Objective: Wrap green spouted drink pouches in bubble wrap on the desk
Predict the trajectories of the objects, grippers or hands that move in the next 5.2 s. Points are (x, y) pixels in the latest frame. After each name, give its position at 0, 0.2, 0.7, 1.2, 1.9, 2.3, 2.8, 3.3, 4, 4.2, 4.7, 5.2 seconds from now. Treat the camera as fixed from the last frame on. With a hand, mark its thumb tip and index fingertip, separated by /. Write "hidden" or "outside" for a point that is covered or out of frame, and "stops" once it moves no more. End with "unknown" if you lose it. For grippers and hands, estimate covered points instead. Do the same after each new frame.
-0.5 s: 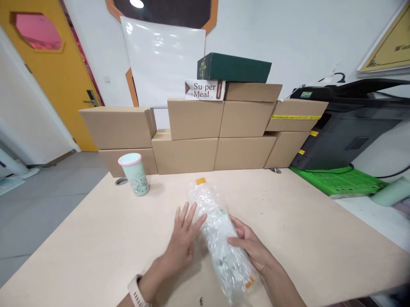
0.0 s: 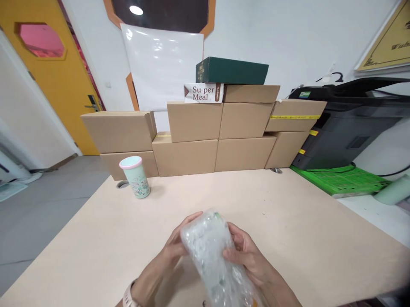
green and white spouted drink pouch: (213, 254) (204, 242) (202, 235) (201, 235) (207, 222) (194, 233) (204, 240) (195, 238) (201, 233) (194, 233) (187, 237) (182, 240)
clear bubble wrap sheet with orange tape: (215, 258) (206, 248) (203, 241) (202, 239) (207, 221) (215, 217) (225, 202) (234, 204) (226, 212) (229, 213) (227, 214) (222, 215)
left hand: (196, 247)/(204, 214) (190, 234)/(201, 216) (195, 228)/(191, 205) (195, 228)/(191, 208) (190, 223)/(179, 203) (205, 237)/(190, 205) (189, 226)/(181, 205) (185, 233)/(195, 224) (190, 225)/(189, 218) (183, 213)/(189, 219) (174, 212)/(170, 211) (164, 213)/(160, 198)
right hand: (226, 253)/(213, 225) (212, 235)/(211, 213) (201, 240)/(195, 216) (201, 235)/(198, 213) (223, 213)/(223, 204) (207, 232)/(203, 231) (242, 216)/(255, 219) (261, 208)/(270, 211) (213, 229)/(207, 233) (202, 255)/(188, 237) (197, 269)/(189, 236) (203, 256)/(187, 262)

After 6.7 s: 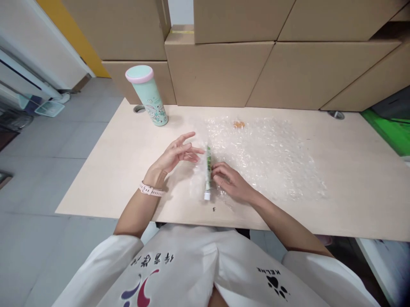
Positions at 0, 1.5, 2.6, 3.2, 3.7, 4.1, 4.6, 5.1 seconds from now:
green and white spouted drink pouch: (208, 170) (224, 173) (227, 171) (227, 169) (224, 158) (237, 162) (240, 169) (221, 180)
clear bubble wrap sheet with orange tape: (256, 158) (261, 157) (243, 151) (244, 152) (236, 145) (238, 146) (240, 150) (220, 162)
left hand: (196, 145)/(197, 136) (226, 186)/(235, 183) (233, 196)/(242, 180) (235, 197)/(241, 182) (221, 171)/(214, 148) (231, 193)/(245, 174) (236, 195)/(243, 173) (225, 168)/(223, 164)
right hand: (213, 177)/(211, 180) (239, 176)/(235, 175) (240, 175)/(239, 182) (239, 166)/(237, 164) (232, 170)/(224, 157) (243, 174)/(241, 176) (243, 163)/(238, 159) (226, 174)/(222, 168)

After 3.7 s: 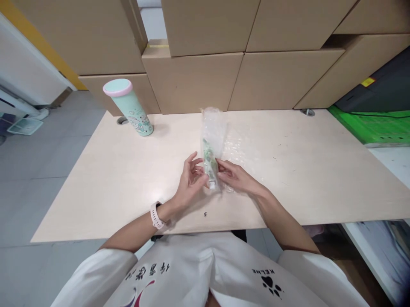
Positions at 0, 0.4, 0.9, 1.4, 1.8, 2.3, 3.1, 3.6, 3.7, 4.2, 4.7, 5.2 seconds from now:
green and white spouted drink pouch: (209, 163) (224, 165) (227, 172) (209, 184) (207, 177) (209, 177) (214, 186) (212, 171) (209, 169) (207, 170) (208, 169) (222, 174)
clear bubble wrap sheet with orange tape: (219, 149) (222, 149) (225, 153) (207, 167) (204, 152) (205, 147) (212, 184) (213, 172) (211, 171) (207, 171) (211, 169) (224, 170)
left hand: (207, 176)/(199, 154) (221, 196)/(231, 177) (225, 198)/(230, 176) (211, 173)/(210, 168) (202, 168)/(204, 160) (208, 170)/(204, 159) (203, 183)/(205, 164) (212, 171)/(208, 159) (209, 169)/(203, 155) (206, 175)/(209, 155) (204, 172)/(202, 154) (207, 168)/(213, 168)
right hand: (219, 173)/(210, 161) (230, 176)/(229, 179) (229, 166)/(225, 162) (213, 178)/(210, 173) (236, 150)/(223, 158) (209, 180)/(203, 170) (217, 191)/(214, 183) (216, 168)/(223, 155) (219, 165)/(232, 146) (209, 177)/(206, 157) (227, 157)/(228, 151) (231, 163)/(231, 164)

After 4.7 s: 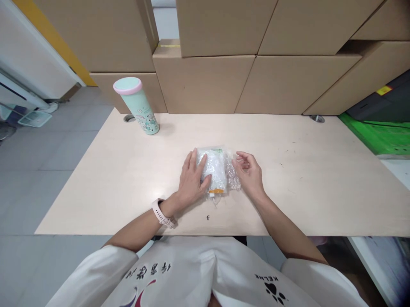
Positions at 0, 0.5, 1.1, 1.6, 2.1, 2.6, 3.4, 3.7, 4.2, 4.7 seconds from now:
green and white spouted drink pouch: (213, 171) (227, 178) (222, 178) (227, 189) (229, 187) (224, 185) (206, 182) (207, 182) (207, 182) (208, 176)
clear bubble wrap sheet with orange tape: (216, 172) (230, 174) (250, 143) (276, 145) (265, 163) (258, 166) (258, 162) stops
left hand: (209, 175)/(207, 156) (212, 171)/(217, 171) (205, 172)/(207, 160) (194, 158)/(194, 149) (219, 191)/(225, 184) (207, 171)/(208, 164) (194, 168)/(195, 161) (197, 174)/(199, 161) (203, 172)/(199, 169) (205, 170)/(204, 168)
right hand: (233, 161)/(234, 155) (238, 167)/(237, 168) (290, 155)/(287, 153) (323, 156)/(294, 138) unknown

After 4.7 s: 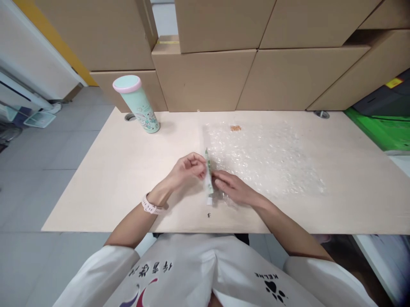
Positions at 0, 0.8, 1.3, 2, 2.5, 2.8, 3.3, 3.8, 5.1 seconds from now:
green and white spouted drink pouch: (209, 174) (223, 177) (223, 176) (222, 175) (219, 175) (221, 172) (221, 172) (222, 172) (220, 175)
clear bubble wrap sheet with orange tape: (258, 159) (260, 161) (260, 160) (228, 157) (223, 156) (219, 155) (219, 156) (221, 155) (224, 158)
left hand: (206, 168)/(204, 166) (216, 181)/(218, 177) (218, 181)/(209, 164) (224, 193)/(231, 186) (207, 174)/(204, 163) (216, 183)/(213, 167) (229, 203)/(236, 176) (228, 201)/(237, 179) (223, 199)/(232, 192)
right hand: (214, 181)/(208, 178) (231, 169)/(235, 174) (233, 169)/(232, 169) (239, 166)/(233, 168) (228, 175)/(223, 169) (223, 180)/(215, 174) (224, 187)/(223, 189) (234, 186)/(230, 188) (247, 170)/(245, 164)

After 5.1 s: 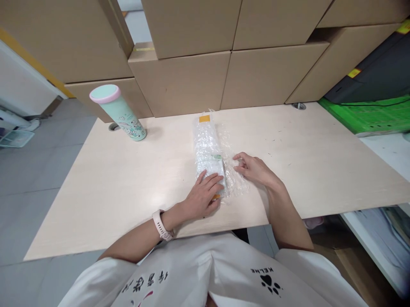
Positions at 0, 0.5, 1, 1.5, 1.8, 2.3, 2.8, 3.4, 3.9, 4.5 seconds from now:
green and white spouted drink pouch: (211, 175) (210, 176) (212, 177) (212, 176) (211, 177) (213, 187) (213, 181) (209, 175) (208, 168) (207, 167)
clear bubble wrap sheet with orange tape: (213, 158) (210, 157) (211, 157) (209, 157) (208, 158) (204, 173) (212, 181) (210, 177) (208, 169) (207, 168)
left hand: (216, 199)/(224, 191) (217, 199)/(223, 192) (218, 194)/(219, 190) (215, 188)/(213, 189) (205, 185)/(212, 182) (193, 174)/(203, 158) (198, 189)/(195, 150) (206, 180)/(203, 160) (202, 176)/(204, 156) (198, 172)/(197, 157)
right hand: (236, 166)/(234, 161) (220, 171)/(217, 172) (214, 179)/(209, 168) (216, 165)/(221, 164) (212, 169)/(218, 161) (215, 182)/(216, 169) (221, 173)/(226, 162) (221, 173)/(223, 142) (213, 165)/(220, 145) (219, 161)/(216, 151)

